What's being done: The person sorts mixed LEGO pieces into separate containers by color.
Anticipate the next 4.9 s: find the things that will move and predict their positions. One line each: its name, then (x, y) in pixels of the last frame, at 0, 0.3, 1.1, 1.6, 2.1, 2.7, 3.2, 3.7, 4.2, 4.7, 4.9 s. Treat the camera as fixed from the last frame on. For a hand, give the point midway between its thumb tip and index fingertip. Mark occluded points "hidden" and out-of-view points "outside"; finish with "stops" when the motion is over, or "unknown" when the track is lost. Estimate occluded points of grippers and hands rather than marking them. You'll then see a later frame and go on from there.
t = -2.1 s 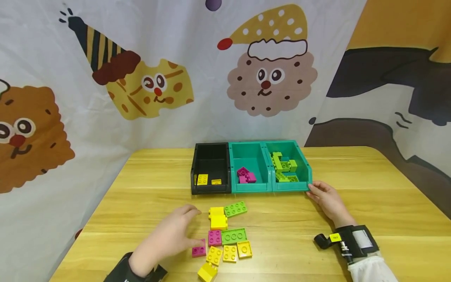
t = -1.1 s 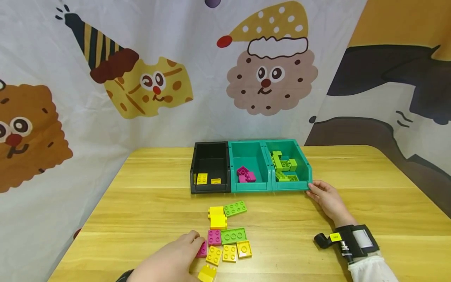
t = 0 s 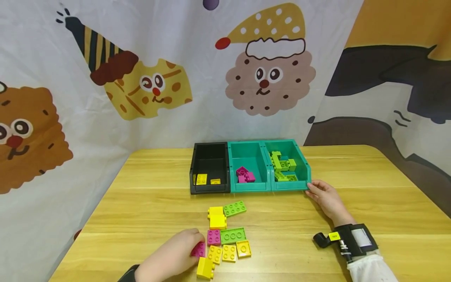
pink square LEGO brick: (199, 249) (198, 246) (198, 238) (218, 220) (236, 194) (239, 168) (245, 167) hidden hidden hidden hidden
left hand: (206, 256) (205, 252) (206, 243) (224, 224) (242, 197) (243, 170) (247, 168) (247, 171) (251, 171) (251, 161) (251, 161)

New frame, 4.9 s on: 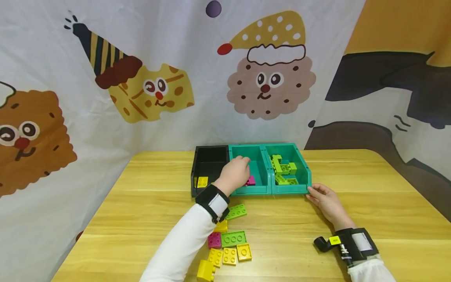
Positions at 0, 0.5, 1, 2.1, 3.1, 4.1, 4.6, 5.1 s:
yellow LEGO brick: (222, 226) (222, 226) (222, 226) (220, 225) (220, 224) (219, 219) (217, 215) (214, 203)
left hand: (252, 164) (251, 182) (245, 191) (225, 216) (226, 227) (225, 221) (223, 217) (220, 202)

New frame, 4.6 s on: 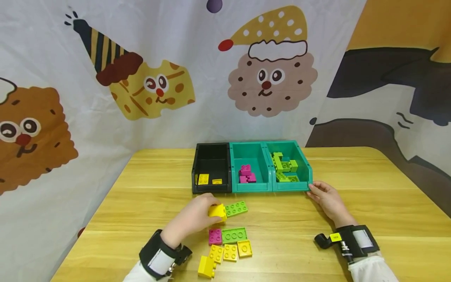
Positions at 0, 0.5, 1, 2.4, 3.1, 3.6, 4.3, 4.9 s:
yellow LEGO brick: (218, 211) (215, 199) (213, 185) (217, 168) (218, 171) stops
left hand: (224, 214) (221, 199) (218, 186) (220, 168) (221, 171) (222, 167) (225, 171) (225, 183)

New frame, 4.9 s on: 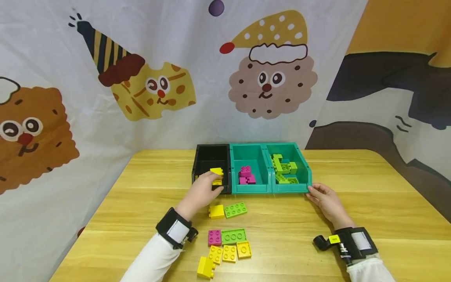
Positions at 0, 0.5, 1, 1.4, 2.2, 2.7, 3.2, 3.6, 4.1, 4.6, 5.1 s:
yellow LEGO brick: (216, 211) (216, 211) (218, 210) (219, 211) (220, 211) (219, 206) (216, 201) (214, 194) (212, 178) (213, 176) (217, 178)
left hand: (225, 184) (225, 200) (226, 211) (225, 213) (223, 215) (223, 206) (221, 202) (219, 195) (216, 178) stops

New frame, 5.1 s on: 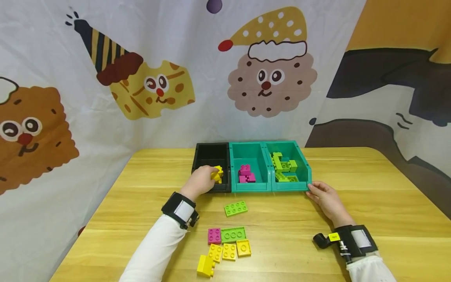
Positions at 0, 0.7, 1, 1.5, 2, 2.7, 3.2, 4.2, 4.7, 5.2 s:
pink square LEGO brick: (214, 236) (214, 236) (214, 236) (214, 236) (214, 236) (214, 236) (216, 233) (216, 232) (216, 230) (215, 222)
left hand: (217, 176) (219, 179) (220, 176) (228, 184) (231, 207) (227, 232) (222, 238) (222, 236) (221, 235) (222, 225)

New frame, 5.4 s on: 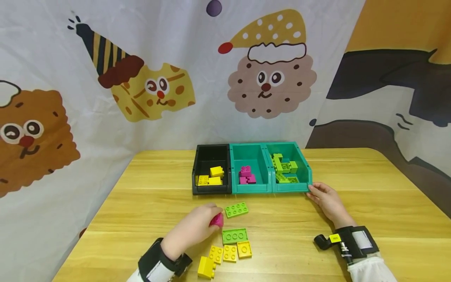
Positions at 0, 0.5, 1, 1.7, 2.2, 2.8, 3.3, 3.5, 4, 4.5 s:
pink square LEGO brick: (217, 220) (226, 203) (233, 185) (244, 174) (251, 177) stops
left hand: (223, 223) (229, 202) (236, 184) (247, 174) (253, 178) (255, 180) (257, 179) (259, 184) (249, 205) (242, 224)

